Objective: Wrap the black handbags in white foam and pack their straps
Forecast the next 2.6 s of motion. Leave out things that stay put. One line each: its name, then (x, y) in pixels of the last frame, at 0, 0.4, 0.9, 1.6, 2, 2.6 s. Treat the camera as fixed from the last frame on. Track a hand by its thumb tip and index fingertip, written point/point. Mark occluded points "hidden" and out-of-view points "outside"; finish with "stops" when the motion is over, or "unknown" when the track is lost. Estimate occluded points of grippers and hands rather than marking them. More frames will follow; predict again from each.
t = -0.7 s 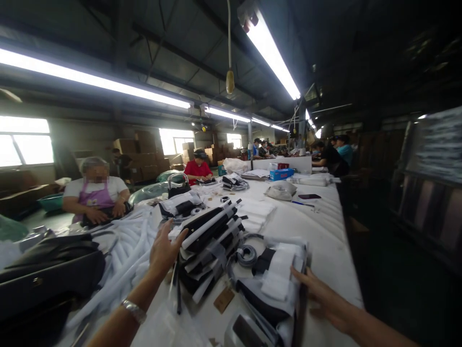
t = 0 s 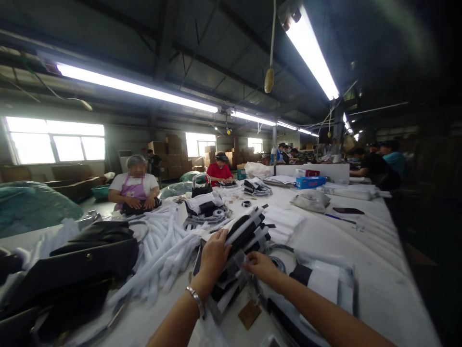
left hand: (229, 243)/(228, 229) (227, 253)/(231, 239) (232, 254)/(231, 240) (233, 255)/(230, 238) (233, 257)/(228, 237) (226, 241)/(224, 229)
right hand: (243, 262)/(245, 262) (243, 255)/(248, 261) (247, 242)/(246, 241) (243, 232)/(243, 236) (242, 231)/(241, 236) (233, 221)/(229, 227)

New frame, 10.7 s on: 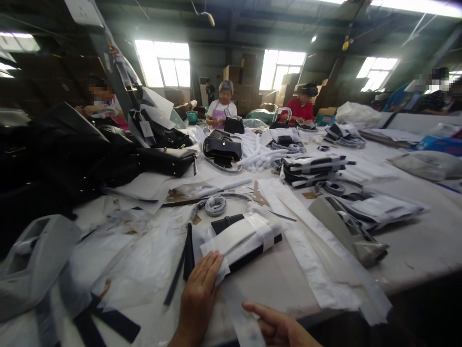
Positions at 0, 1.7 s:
right hand: outside/(241, 307) (231, 288)/(223, 288)

